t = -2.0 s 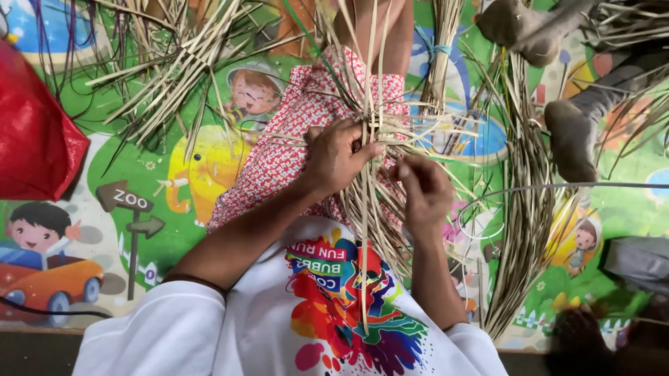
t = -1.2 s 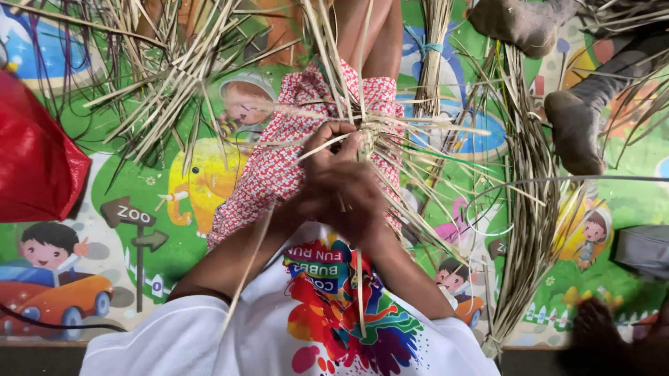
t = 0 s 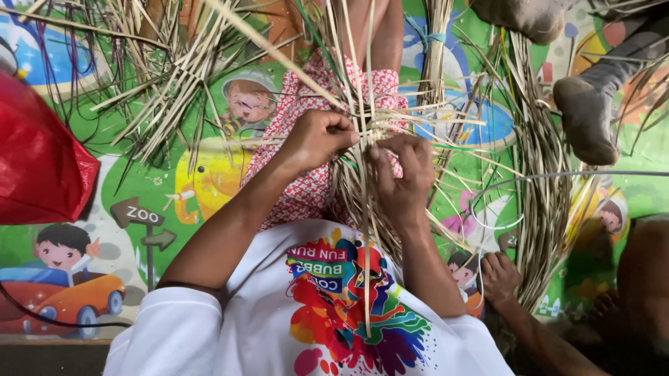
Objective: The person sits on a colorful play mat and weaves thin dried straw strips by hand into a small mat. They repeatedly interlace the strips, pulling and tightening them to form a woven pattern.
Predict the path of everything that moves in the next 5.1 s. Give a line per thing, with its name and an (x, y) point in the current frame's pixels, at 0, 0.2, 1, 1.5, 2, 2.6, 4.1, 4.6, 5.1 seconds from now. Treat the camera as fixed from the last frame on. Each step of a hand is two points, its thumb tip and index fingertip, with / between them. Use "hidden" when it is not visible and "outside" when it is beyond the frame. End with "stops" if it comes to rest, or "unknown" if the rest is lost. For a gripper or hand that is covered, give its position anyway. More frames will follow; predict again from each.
right hand: (377, 146)/(381, 142) (369, 124)/(371, 127) (378, 87)/(385, 68) (355, 144)/(358, 144) (368, 162)/(368, 154) (372, 124)/(370, 120) (384, 156)/(379, 153) (368, 149)/(365, 156) (379, 130)/(381, 126)

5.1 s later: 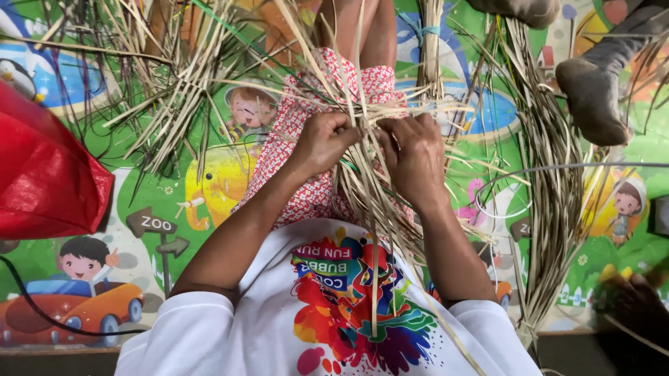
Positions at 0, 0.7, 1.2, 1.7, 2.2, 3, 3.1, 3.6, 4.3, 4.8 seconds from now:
left hand: (358, 133)/(350, 141) (367, 137)/(361, 147) (359, 107)/(357, 112) (329, 138)/(333, 131) (346, 127)/(346, 135) (352, 134)/(359, 133) (353, 136)/(359, 128) (356, 131)/(354, 134) (369, 154)/(359, 155) (363, 144)/(355, 130)
right hand: (377, 131)/(380, 127) (367, 173)/(379, 179) (360, 171)/(372, 177) (357, 168)/(371, 177) (356, 166)/(374, 177) (354, 143)/(360, 127) (358, 144)/(361, 136) (357, 188)/(356, 185) (376, 150)/(375, 144) (374, 154)/(380, 143)

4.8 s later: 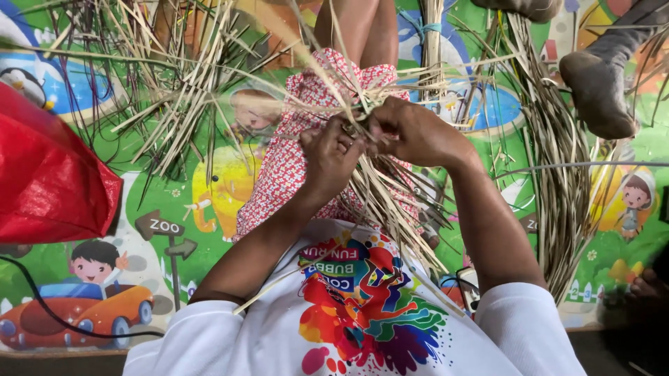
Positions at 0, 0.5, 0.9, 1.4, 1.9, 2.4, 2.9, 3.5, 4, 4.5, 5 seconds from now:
partly woven straw mat: (368, 125) (366, 131) (367, 120) (363, 113) (364, 106) (363, 113) (362, 116) stops
left hand: (363, 141)/(355, 127) (362, 126)/(343, 140) (362, 126)/(357, 127) (347, 119)/(345, 118) (334, 112)/(338, 125) (362, 141)/(340, 140) (300, 110)/(302, 107) (350, 116)/(346, 112) (340, 121)/(341, 117) (339, 114)/(343, 114) (344, 127)/(342, 127)
right hand: (374, 150)/(380, 139) (464, 62)/(433, 75) (366, 112)/(369, 100) (373, 108)/(374, 107) (348, 137)/(348, 109) (355, 137)/(358, 139) (347, 137)/(355, 145) (349, 137)/(357, 146) (348, 139)/(354, 148) (348, 138)/(356, 146) (348, 144)/(354, 150)

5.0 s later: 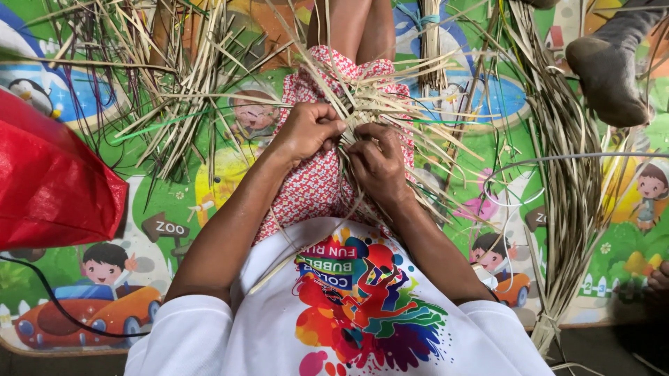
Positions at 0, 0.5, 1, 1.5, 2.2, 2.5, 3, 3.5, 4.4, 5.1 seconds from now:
partly woven straw mat: (361, 117) (372, 125) (382, 124) (377, 130) (374, 132) (378, 131) (375, 129) (379, 121) stops
left hand: (343, 126)/(341, 126) (359, 144)/(362, 147) (362, 151)/(367, 156) (353, 155)/(355, 152) (359, 140)/(362, 139) (369, 150)/(370, 156) (365, 141)/(362, 148) (364, 134)/(362, 139) (361, 135)/(352, 149) (370, 129)/(359, 144)
right hand: (346, 143)/(353, 149) (371, 131)/(375, 127) (363, 153)/(372, 148) (363, 176)/(364, 175) (377, 158)/(377, 161) (372, 137)/(370, 150) (361, 126)/(363, 118) (368, 167)/(369, 164) (384, 107)/(382, 106) (376, 143)/(388, 155)

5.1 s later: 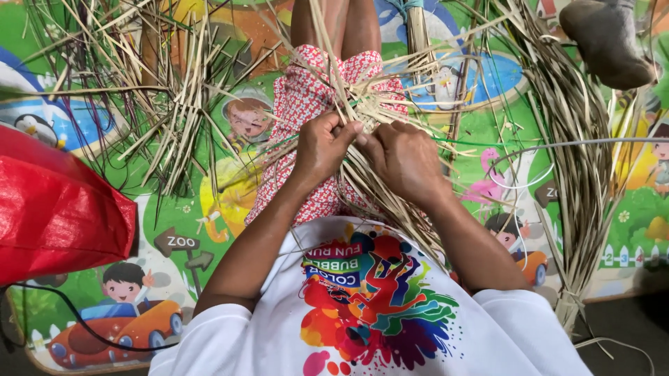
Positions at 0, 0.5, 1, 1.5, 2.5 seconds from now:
left hand: (355, 125)/(347, 140) (337, 133)/(340, 134) (340, 127)/(333, 128) (351, 127)/(346, 121) (344, 131)/(343, 119)
right hand: (362, 138)/(378, 148) (360, 142)/(369, 155) (359, 140)/(367, 154) (355, 133)/(372, 113) (360, 139)/(362, 141)

